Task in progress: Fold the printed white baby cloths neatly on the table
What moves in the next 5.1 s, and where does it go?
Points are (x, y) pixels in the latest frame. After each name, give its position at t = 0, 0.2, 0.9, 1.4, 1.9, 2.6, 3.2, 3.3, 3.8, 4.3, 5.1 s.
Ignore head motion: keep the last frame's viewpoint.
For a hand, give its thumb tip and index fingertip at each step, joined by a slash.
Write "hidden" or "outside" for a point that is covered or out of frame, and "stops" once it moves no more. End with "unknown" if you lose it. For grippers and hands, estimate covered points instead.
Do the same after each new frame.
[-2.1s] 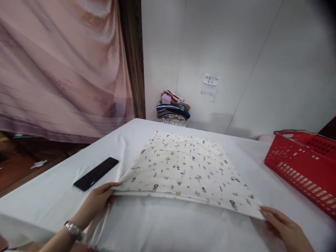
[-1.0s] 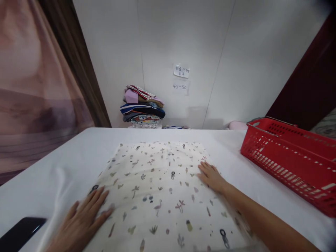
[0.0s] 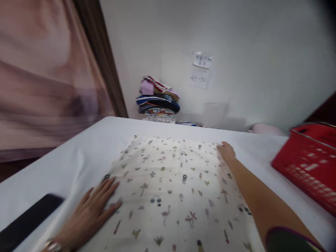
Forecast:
printed white baby cloth: (171, 189) (173, 190) (173, 190) (173, 190) (173, 187) (173, 190) (173, 190) (173, 190) (173, 190) (178, 199) (178, 201)
left hand: (117, 204)/(120, 183) (115, 206)/(118, 185) (144, 144)/(138, 138) (141, 139)/(141, 136) (146, 138)/(146, 138) (150, 143)/(150, 138) (136, 172)/(136, 160) (133, 182)/(135, 166) outside/(121, 215) outside outside
right hand: (219, 146)/(221, 144) (214, 147)/(216, 143) (209, 150)/(209, 147) (207, 151)/(208, 146) (209, 145)/(208, 143) (200, 149)/(200, 144) (204, 175)/(204, 164) (205, 183)/(204, 170) (214, 231)/(209, 206) outside outside

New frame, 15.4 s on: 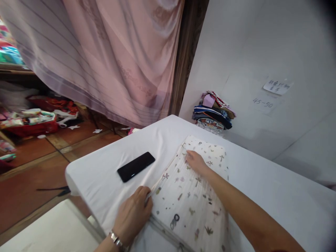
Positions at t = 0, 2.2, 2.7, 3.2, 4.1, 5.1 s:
printed white baby cloth: (194, 189) (264, 214) (243, 208) (264, 220) (264, 220) (287, 243)
left hand: (149, 198)/(151, 197) (236, 153)/(229, 155) unknown
right hand: (187, 158)/(187, 152) outside outside (325, 231)/(326, 220) (293, 245)/(289, 226) (227, 199)/(224, 202)

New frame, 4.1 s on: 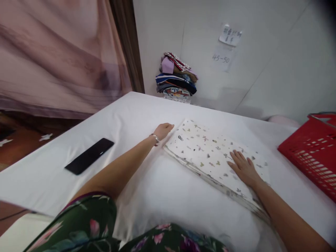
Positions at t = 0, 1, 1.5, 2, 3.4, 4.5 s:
printed white baby cloth: (214, 158) (219, 165) (220, 164) (220, 167) (219, 168) (217, 162)
left hand: (174, 127)/(173, 130) (166, 143)/(167, 146) (168, 145)/(168, 146) (165, 145)/(165, 147) (167, 144)/(165, 148) (167, 146)/(164, 148)
right hand: (231, 164)/(231, 154) (184, 153)/(183, 156) (183, 155)/(180, 153) (177, 157)/(175, 154) (184, 158)/(179, 153) (202, 169)/(198, 162)

